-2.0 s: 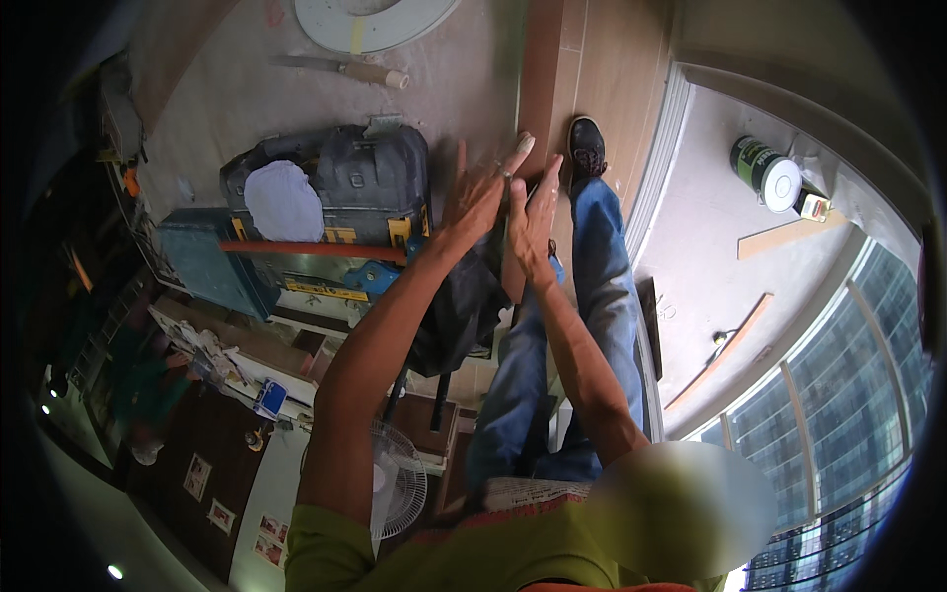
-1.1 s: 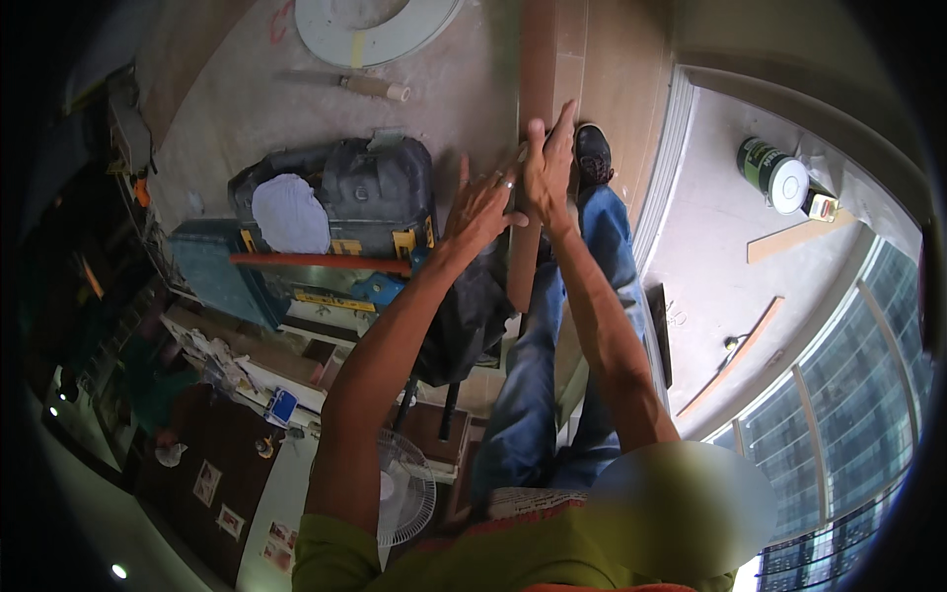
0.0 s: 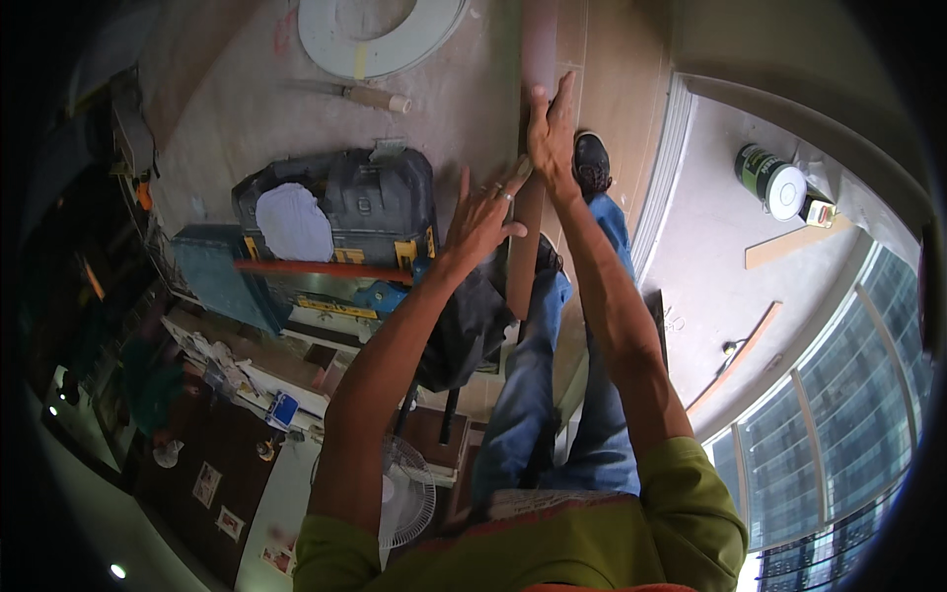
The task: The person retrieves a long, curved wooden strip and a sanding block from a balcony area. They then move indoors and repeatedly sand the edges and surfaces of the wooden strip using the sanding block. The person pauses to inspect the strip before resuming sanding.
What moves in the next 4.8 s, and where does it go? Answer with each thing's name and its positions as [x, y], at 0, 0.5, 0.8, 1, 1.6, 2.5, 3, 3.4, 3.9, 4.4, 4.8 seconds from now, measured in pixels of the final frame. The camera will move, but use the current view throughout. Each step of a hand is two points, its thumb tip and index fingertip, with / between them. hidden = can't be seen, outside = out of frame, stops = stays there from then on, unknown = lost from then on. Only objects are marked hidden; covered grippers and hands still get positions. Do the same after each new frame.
long brown wooden strip: [537, 52] [533, 84] [532, 100] [531, 115] [535, 105] [530, 101] [532, 113] [534, 106] [530, 100] [525, 90] [526, 81]
dark gray sanding block: [554, 136] [565, 113] [565, 120] [567, 100] hidden hidden hidden hidden hidden hidden hidden
left hand: [516, 224]/[518, 170] [520, 227]/[523, 160] [520, 225]/[528, 161] [518, 226]/[535, 172] [506, 226]/[529, 169] [514, 235]/[523, 165] [501, 216]/[529, 163] [510, 218]/[528, 158] [495, 216]/[522, 163] [510, 227]/[522, 169] [511, 228]/[520, 169]
right hand: [533, 89]/[574, 82] [561, 50]/[574, 41] [538, 116]/[545, 117] [542, 92]/[547, 90] [525, 238]/[555, 212] [513, 261]/[552, 237] [517, 219]/[561, 195] [521, 202]/[559, 180] [528, 184]/[565, 157] [507, 240]/[549, 213] [508, 238]/[550, 213]

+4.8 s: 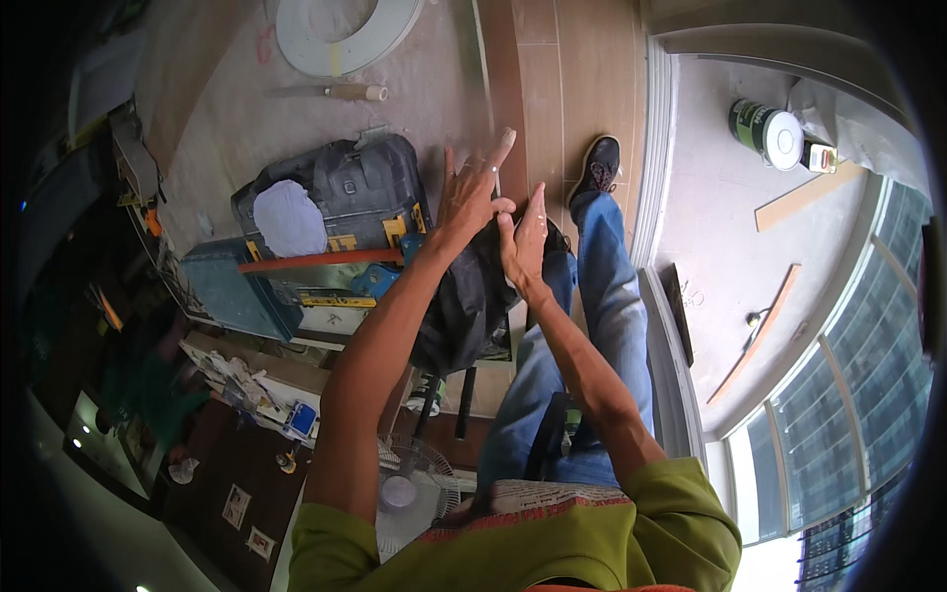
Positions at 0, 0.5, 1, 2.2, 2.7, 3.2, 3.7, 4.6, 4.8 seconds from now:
long brown wooden strip: [502, 52] [507, 63] [514, 90] [499, 22] [490, 16] outside hidden [49, 255] [168, 162]
dark gray sanding block: hidden hidden hidden hidden hidden hidden [824, 351] [399, 78] [540, 74]
left hand: [507, 198]/[507, 135] [502, 194]/[510, 132] [504, 186]/[511, 125] [514, 202]/[511, 130] [533, 168]/[480, 119] [623, 75]/[596, 51] unknown
right hand: [502, 205]/[544, 178] [509, 168]/[553, 142] [513, 155]/[550, 126] [520, 255]/[531, 248] [530, 286]/[530, 266] [629, 339]/[625, 312] [843, 300]/[821, 268] [269, 45]/[312, 65] [438, 35]/[462, 52]

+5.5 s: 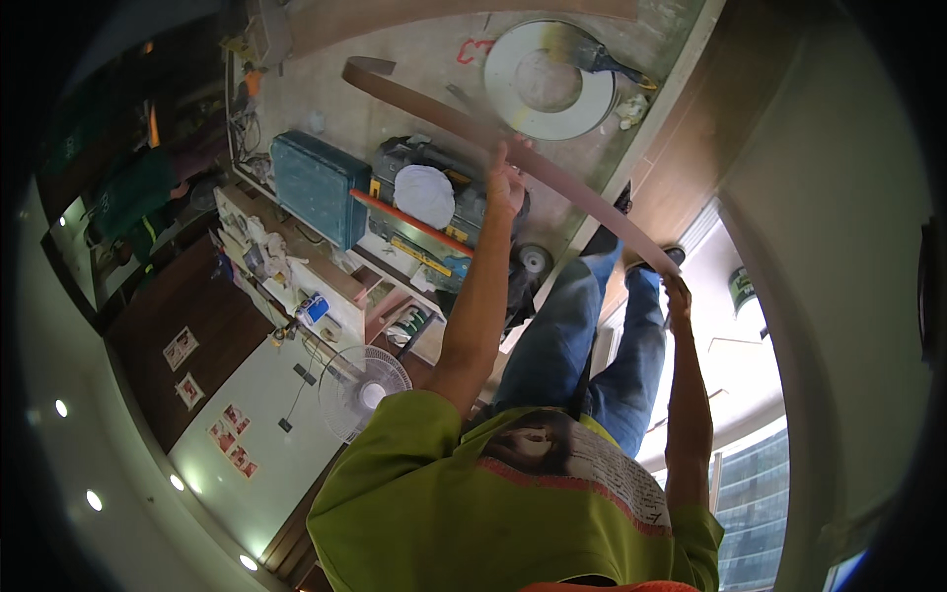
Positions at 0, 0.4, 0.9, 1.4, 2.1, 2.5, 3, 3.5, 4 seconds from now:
long brown wooden strip: [496, 142] [484, 150] [493, 159] [502, 147] [488, 134] [494, 136] [521, 147] [518, 141] [510, 143]
dark gray sanding block: hidden hidden [697, 340] hidden hidden [619, 222] [614, 202] [622, 191] [612, 206]
left hand: [499, 145]/[505, 136] [487, 148]/[483, 146] [498, 154]/[494, 152] [440, 128]/[431, 129] [501, 132]/[487, 113] [618, 163]/[625, 145] [615, 160]/[628, 149] [621, 164]/[633, 151] [620, 166]/[632, 152]
right hand: [667, 274]/[661, 273] [690, 301]/[688, 310] [696, 304]/[694, 313] [687, 281]/[684, 287] [614, 218]/[620, 225] [605, 211]/[610, 209] [633, 194]/[634, 183] [633, 190]/[643, 177] [630, 199]/[636, 184]

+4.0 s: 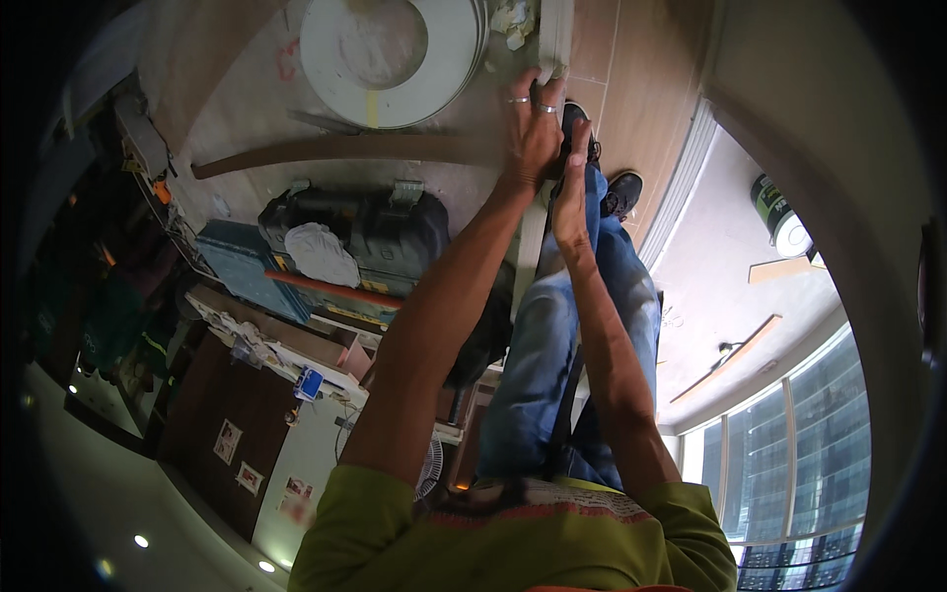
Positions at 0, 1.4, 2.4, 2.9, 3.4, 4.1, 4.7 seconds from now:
long brown wooden strip: [370, 147] [376, 145] [388, 143] [391, 143] [393, 142] [386, 145] [374, 147]
dark gray sanding block: [561, 170] [586, 165] [555, 192] [553, 188] [559, 165] [552, 196] [592, 226]
right hand: [581, 152]/[589, 121] [636, 122]/[595, 102] [547, 193]/[580, 158] [541, 192]/[570, 156] [544, 182]/[576, 145] [542, 193]/[573, 157] [612, 207]/[593, 194]

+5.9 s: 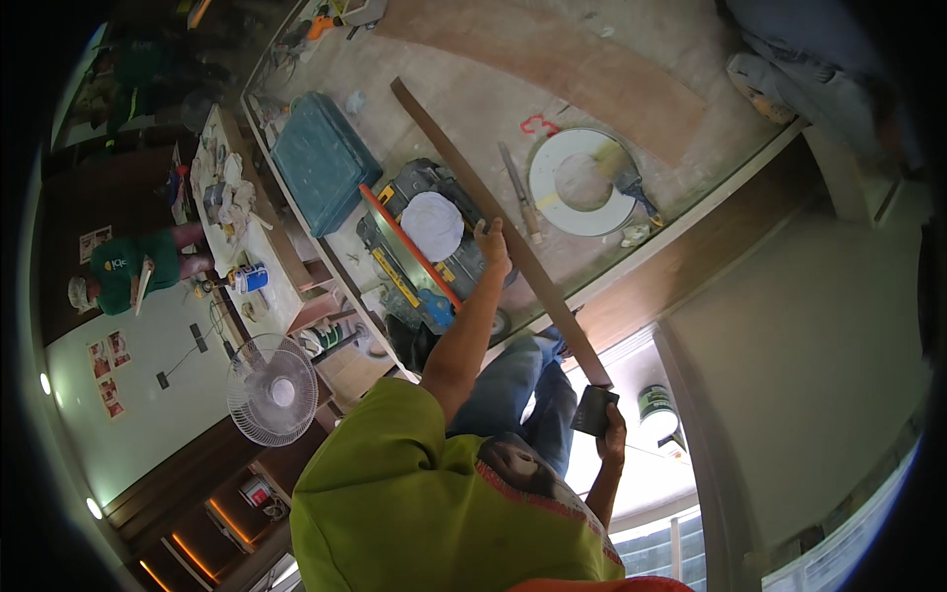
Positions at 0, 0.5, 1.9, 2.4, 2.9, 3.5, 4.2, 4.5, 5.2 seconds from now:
long brown wooden strip: [491, 212] [495, 140] [489, 551] [523, 578] [612, 526] [555, 583] [545, 591] [518, 588] [534, 440]
dark gray sanding block: [595, 411] [620, 417] [553, 577] [535, 590] outside outside [579, 581] [576, 585] [611, 556]
left hand: [519, 218]/[509, 217] [498, 138]/[491, 115] [441, 529]/[470, 515] [522, 564]/[568, 557] [521, 524]/[562, 515] [559, 591]/[596, 581] [453, 580]/[499, 586] [424, 568]/[462, 573] [470, 338]/[509, 334]
right hand: [622, 405]/[609, 396] [634, 418]/[628, 401] [560, 584]/[556, 570] outside/[542, 586] outside outside outside/[608, 571] outside/[597, 579] [620, 565]/[628, 553]

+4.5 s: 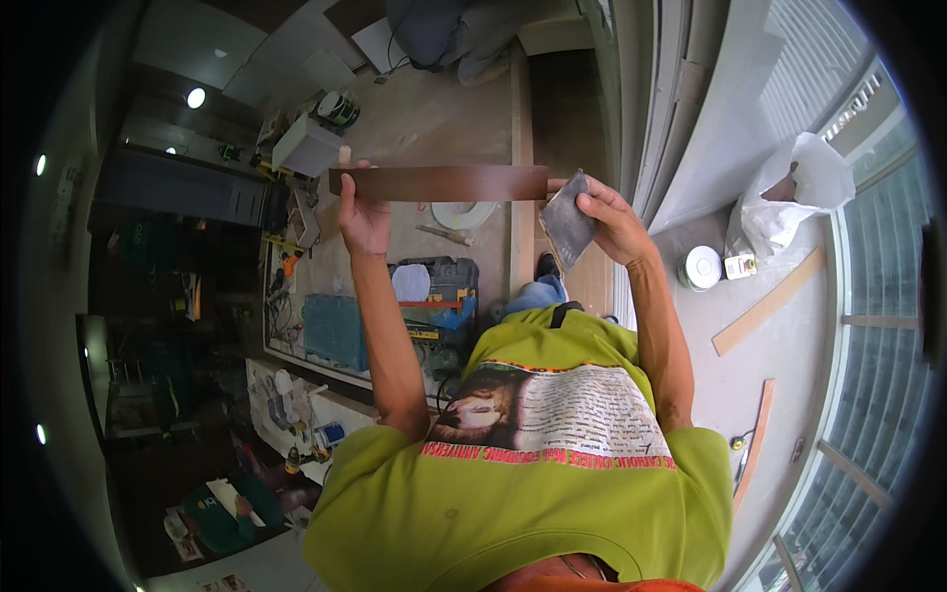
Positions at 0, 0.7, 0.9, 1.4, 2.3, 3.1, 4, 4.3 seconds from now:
long brown wooden strip: [422, 184] [445, 222] [440, 209] [388, 207] [423, 250] [447, 240] [461, 233] [461, 233]
dark gray sanding block: [570, 219] [613, 222] [621, 200] [539, 212] [535, 241] [528, 258] stops
left hand: [342, 180]/[347, 158] [390, 229]/[408, 219] [391, 218]/[406, 211] [347, 203]/[344, 205] [414, 256]/[413, 261] [509, 219]/[511, 207] [509, 223]/[512, 211] [513, 225]/[517, 212]
right hand: [577, 199]/[553, 189] [619, 208]/[614, 204] [630, 186]/[624, 180] [541, 197]/[544, 203] [535, 231]/[542, 238] [531, 251]/[534, 254] [527, 248]/[530, 242] [528, 247]/[532, 244]

